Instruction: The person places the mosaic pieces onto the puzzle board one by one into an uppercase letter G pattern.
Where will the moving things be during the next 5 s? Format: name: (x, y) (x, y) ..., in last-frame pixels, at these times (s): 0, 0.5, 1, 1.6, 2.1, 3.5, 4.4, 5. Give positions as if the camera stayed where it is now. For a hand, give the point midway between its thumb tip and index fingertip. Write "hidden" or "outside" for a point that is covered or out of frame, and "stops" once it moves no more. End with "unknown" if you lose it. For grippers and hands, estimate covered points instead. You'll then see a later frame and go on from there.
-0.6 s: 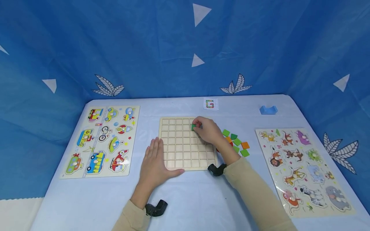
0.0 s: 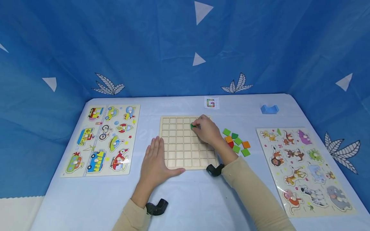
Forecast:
orange square tile: (228, 139) (228, 139) (228, 139) (229, 138) (229, 138) (189, 127) stops
right hand: (192, 127) (208, 131) (228, 140) (230, 140) (229, 139) (188, 125) (184, 127) (192, 131)

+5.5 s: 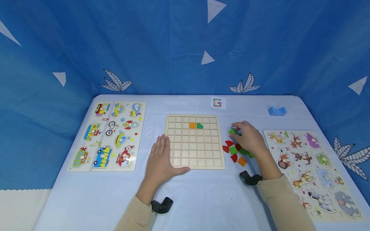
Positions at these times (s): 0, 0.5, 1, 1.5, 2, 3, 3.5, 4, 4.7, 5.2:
light green square tile: (232, 132) (232, 132) (231, 132) (229, 133) (229, 132) (187, 124) stops
right hand: (231, 131) (233, 133) (232, 133) (229, 135) (229, 133) (186, 124) (185, 124) (185, 125) (212, 128) (241, 134)

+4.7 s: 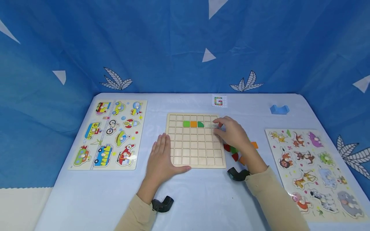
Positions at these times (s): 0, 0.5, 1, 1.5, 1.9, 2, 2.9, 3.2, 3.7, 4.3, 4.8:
dark green quarter-circle tile: (243, 135) (243, 135) (241, 134) (238, 132) (237, 132) (236, 132) (235, 133) (233, 131) (206, 123) (182, 124) (180, 123)
right hand: (213, 127) (242, 133) (240, 134) (238, 132) (236, 133) (234, 133) (234, 135) (232, 132) (206, 123) (180, 123) (179, 124)

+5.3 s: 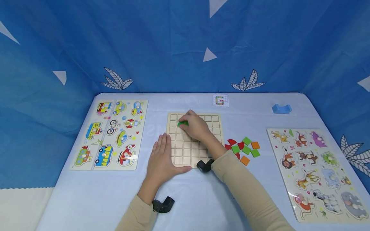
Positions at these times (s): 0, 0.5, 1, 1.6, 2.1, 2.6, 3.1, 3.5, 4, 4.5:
light green square tile: (247, 141) (247, 141) (247, 141) (247, 140) (247, 140) (246, 139) (225, 128) (197, 127) (180, 128) (179, 129)
right hand: (178, 124) (181, 125) (207, 127) (241, 135) (246, 142) (245, 140) (225, 127) (196, 126) (178, 128) (178, 129)

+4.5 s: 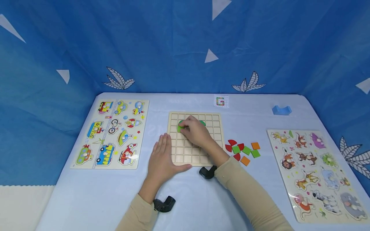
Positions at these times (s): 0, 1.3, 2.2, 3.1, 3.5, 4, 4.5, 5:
orange square tile: (256, 146) hidden (256, 145) (227, 134) (194, 134) (181, 135) stops
right hand: (179, 128) (242, 137) (255, 147) (226, 135) (194, 134) (179, 136) (179, 139) (196, 141)

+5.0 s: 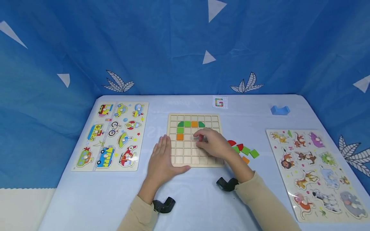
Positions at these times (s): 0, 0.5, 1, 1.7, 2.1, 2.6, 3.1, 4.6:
light green square tile: (236, 149) (235, 149) (235, 149) (228, 143) (199, 140) (180, 142) stops
right hand: (195, 142) (232, 147) (236, 151) (228, 144) (199, 141) (179, 143) (181, 148) (227, 147)

